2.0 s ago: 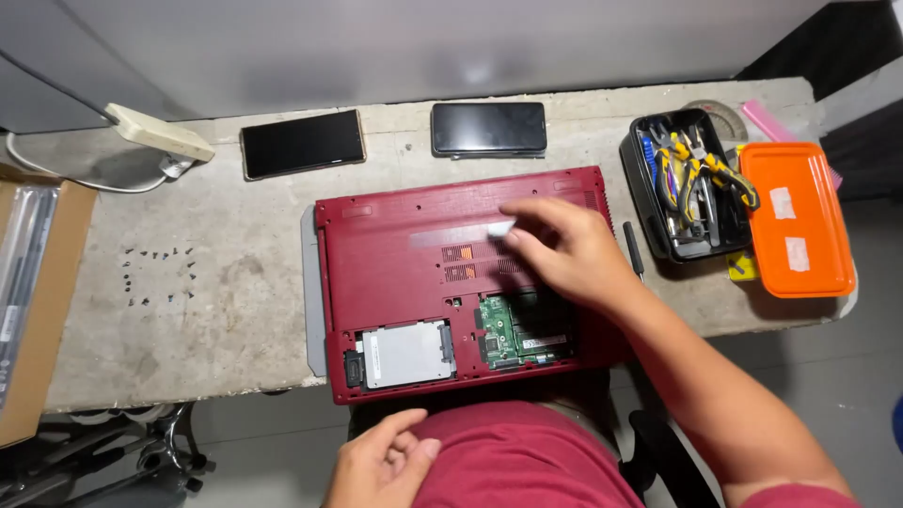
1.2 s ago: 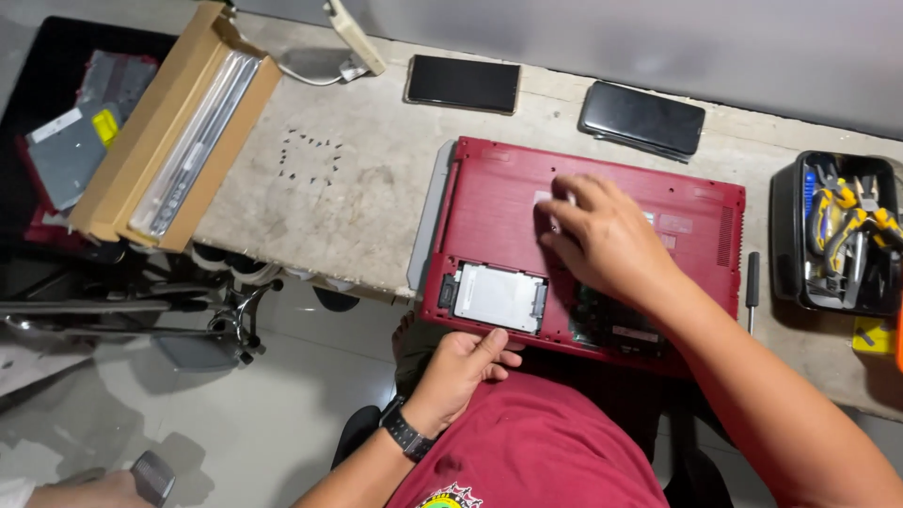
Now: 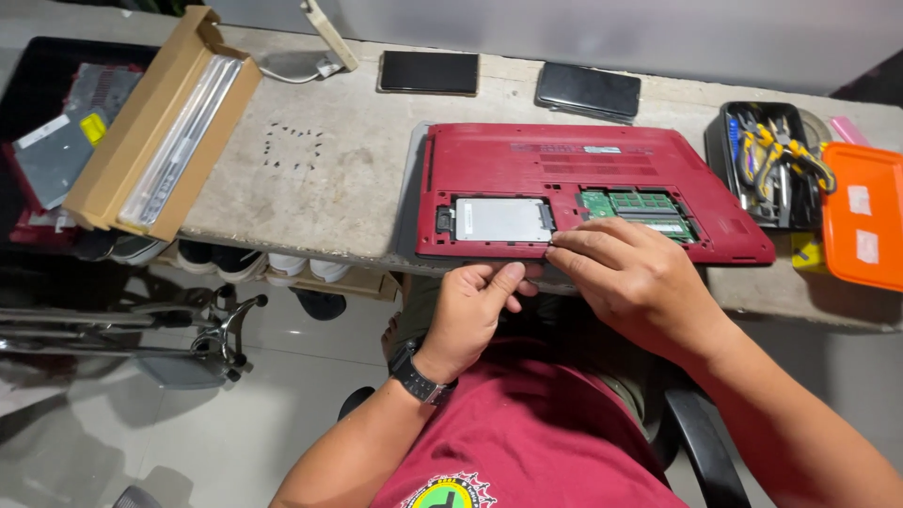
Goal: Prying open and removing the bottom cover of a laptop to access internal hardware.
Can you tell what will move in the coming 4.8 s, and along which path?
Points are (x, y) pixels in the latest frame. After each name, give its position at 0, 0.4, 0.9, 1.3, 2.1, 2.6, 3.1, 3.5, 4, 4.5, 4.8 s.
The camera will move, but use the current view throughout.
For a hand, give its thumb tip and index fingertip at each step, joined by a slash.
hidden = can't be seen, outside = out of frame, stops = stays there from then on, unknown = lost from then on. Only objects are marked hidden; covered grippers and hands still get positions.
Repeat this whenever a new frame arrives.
red laptop bottom cover: (578, 188) (576, 199) (554, 206) (561, 209) (567, 214) (573, 157) (566, 146) (557, 114) (575, 94) (564, 94) (560, 100)
laptop body with motherboard: (578, 195) (575, 204) (552, 212) (558, 214) (564, 219) (568, 166) (560, 160) (552, 125) (571, 105) (561, 103) (557, 109)
left hand: (520, 265)/(536, 277) (498, 276)/(505, 289) (483, 296)/(487, 300) (528, 342)/(532, 346) (644, 288)/(666, 268) (679, 209)/(701, 177) (677, 197)/(703, 169) (696, 132)/(713, 111) (710, 126)/(721, 88) (706, 128)/(710, 93) (704, 132)/(707, 98)
right hand: (576, 254)/(550, 254) (618, 304)/(610, 293) (698, 305)/(700, 291) (681, 322)/(676, 311) (669, 317)/(667, 302) (743, 245)/(743, 223) (719, 211)/(755, 171) (752, 149)/(786, 122) (833, 118)/(850, 85) (848, 98)/(818, 123) (847, 97)/(817, 134)

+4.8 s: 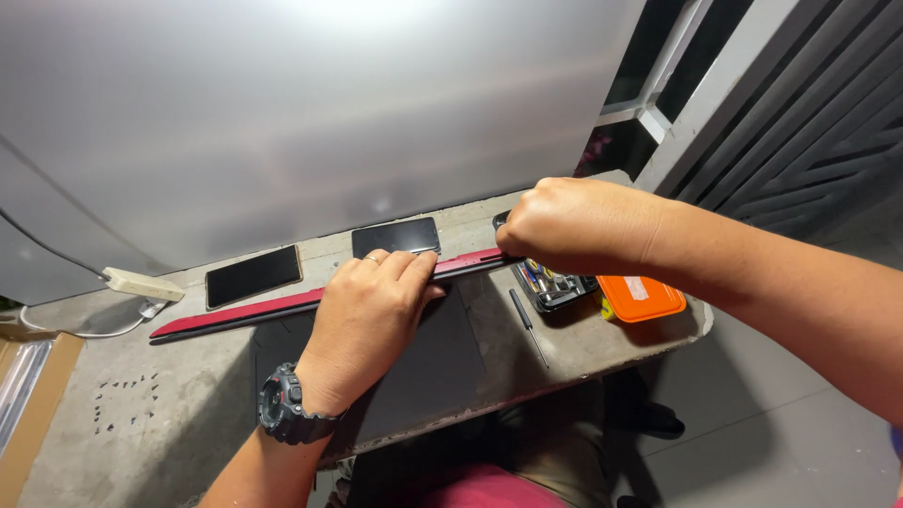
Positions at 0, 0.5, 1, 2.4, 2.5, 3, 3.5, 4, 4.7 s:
red laptop bottom cover: (336, 292) (335, 297) (334, 302) (388, 369) (388, 370) (391, 370) (389, 367) stops
laptop body with motherboard: (336, 301) (335, 306) (334, 312) (389, 373) (389, 375) (392, 374) (390, 371) (392, 368) (389, 363)
left hand: (440, 288)/(431, 263) (440, 295)/(434, 267) (441, 298)/(434, 271) (469, 420)/(466, 402) (467, 421)/(466, 405) (455, 442)/(439, 427) (441, 433)/(434, 436) (443, 435)/(435, 422) (443, 435)/(439, 411)
right hand: (524, 228)/(524, 254) (525, 238)/(531, 258) (523, 252)/(534, 267) (510, 432)/(497, 411) (514, 430)/(487, 419) (508, 430)/(487, 419) (505, 430)/(490, 414) (468, 434)/(466, 421) (473, 432)/(474, 421)

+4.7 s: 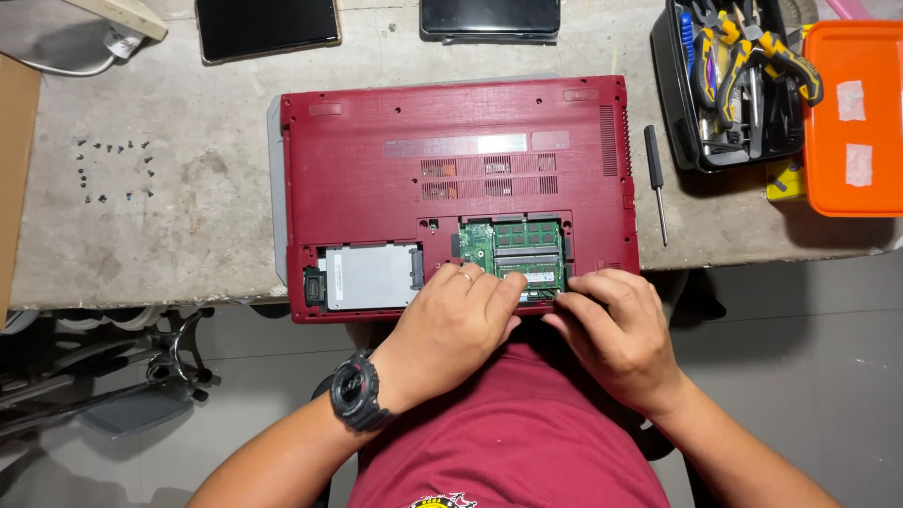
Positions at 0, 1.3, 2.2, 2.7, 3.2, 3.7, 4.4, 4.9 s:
left hand: (520, 310)/(517, 278) (504, 298)/(512, 274) (505, 303)/(514, 275) (501, 295)/(512, 273) (495, 293)/(505, 278) (405, 314)/(388, 325) (418, 319)/(397, 311) (396, 320)/(392, 308)
right hand: (552, 309)/(558, 298) (538, 315)/(550, 295) (556, 320)/(564, 293) (562, 306)/(560, 287) (507, 308)/(516, 285) (505, 315)/(525, 298) (437, 332)/(435, 296) (422, 316)/(416, 304)

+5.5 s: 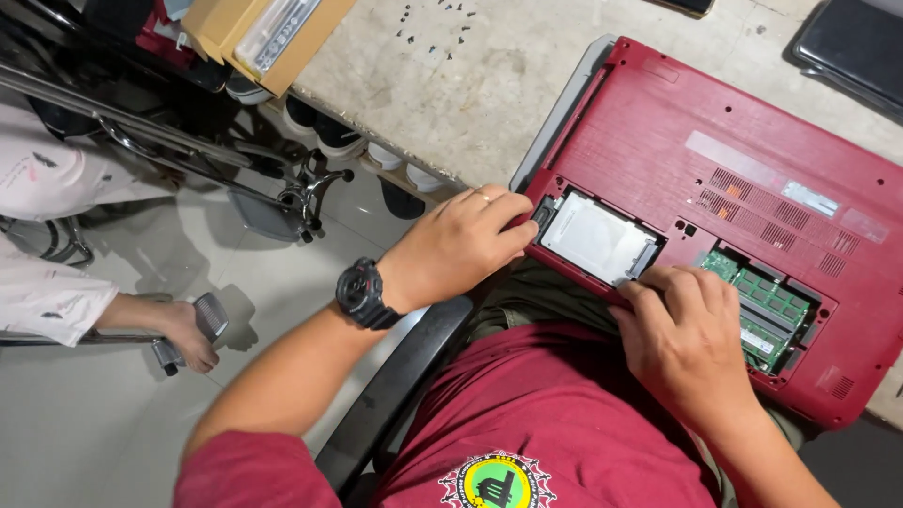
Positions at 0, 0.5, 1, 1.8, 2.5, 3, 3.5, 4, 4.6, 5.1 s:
left hand: (516, 234)/(517, 231) (533, 237)/(522, 255) (543, 249)/(529, 264) (538, 244)/(540, 239) (549, 127)/(567, 104) (612, 97)/(588, 92) (608, 96)/(589, 97) (606, 92)/(594, 86) (667, 50)/(675, 50) (644, 59)/(653, 50)
right hand: (616, 301)/(628, 285) (616, 303)/(627, 291) (612, 299)/(627, 287) (574, 279)/(588, 266) (574, 277)/(593, 270) (655, 291)/(675, 274) (878, 383)/(885, 359) (867, 379)/(890, 360) (867, 377)/(880, 355) (855, 375)/(885, 356)

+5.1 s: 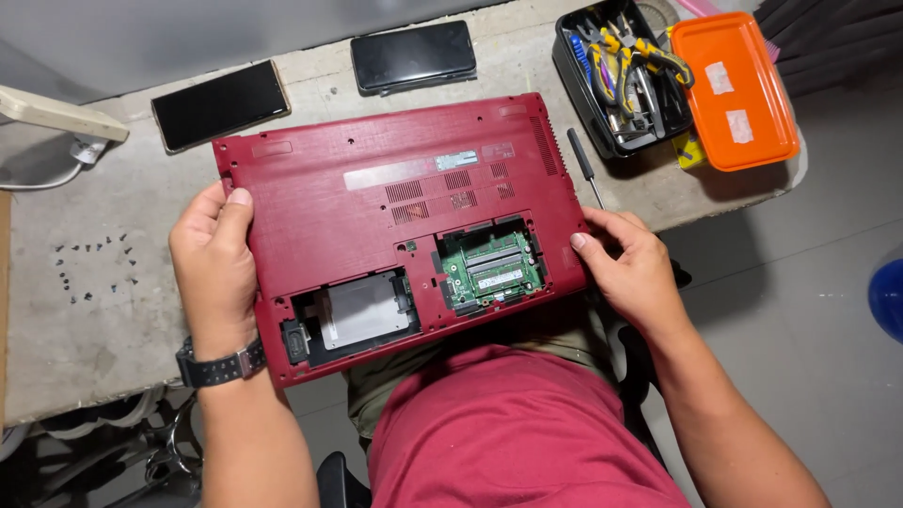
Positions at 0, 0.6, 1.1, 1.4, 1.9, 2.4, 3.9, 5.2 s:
red laptop bottom cover: (406, 229) (416, 226) (433, 223) (429, 228) (427, 207) (433, 224) (444, 218) (445, 220)
left hand: (242, 191)/(248, 177) (254, 207)/(260, 193) (254, 234)/(254, 211) (237, 266)/(233, 245) (214, 245)/(207, 211) (245, 236)/(239, 208) (279, 208)/(284, 194) (269, 214)/(275, 199)
right hand: (578, 239)/(581, 212) (579, 243)/(589, 212) (606, 240)/(614, 212) (612, 253)/(614, 222) (620, 238)/(625, 203) (609, 246)/(630, 209) (534, 283)/(543, 285) (605, 263)/(632, 216)

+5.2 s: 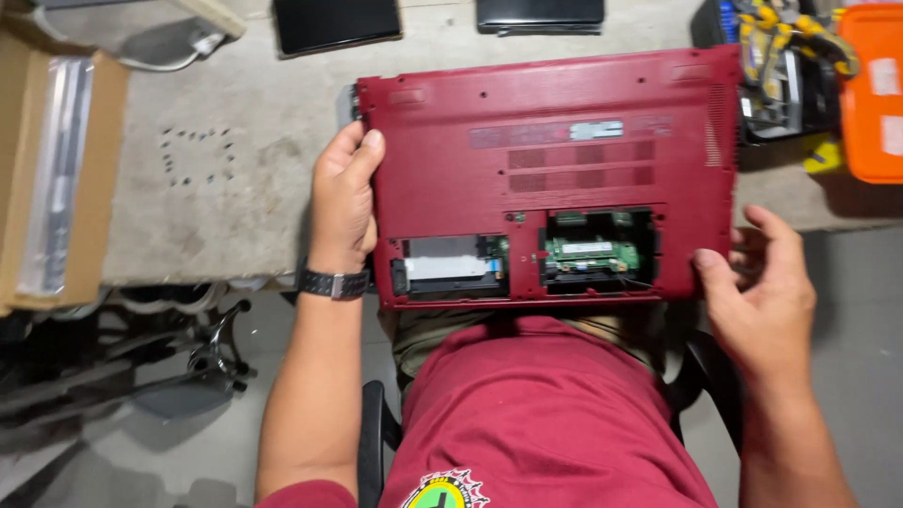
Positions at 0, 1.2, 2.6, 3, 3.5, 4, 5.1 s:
red laptop bottom cover: (550, 176) outside (530, 234) (540, 235) (539, 236) (538, 234) (561, 200)
left hand: (378, 136)/(385, 122) outside (343, 266)/(338, 242) (359, 271)/(355, 243) (361, 272)/(358, 244) (359, 271)/(358, 246) (367, 221)/(371, 194)
right hand: (706, 255)/(750, 212) (741, 116)/(783, 63) (674, 163)/(699, 134) (694, 148)/(700, 129) (692, 148)/(701, 130) (692, 147)/(699, 130) (764, 143)/(781, 105)

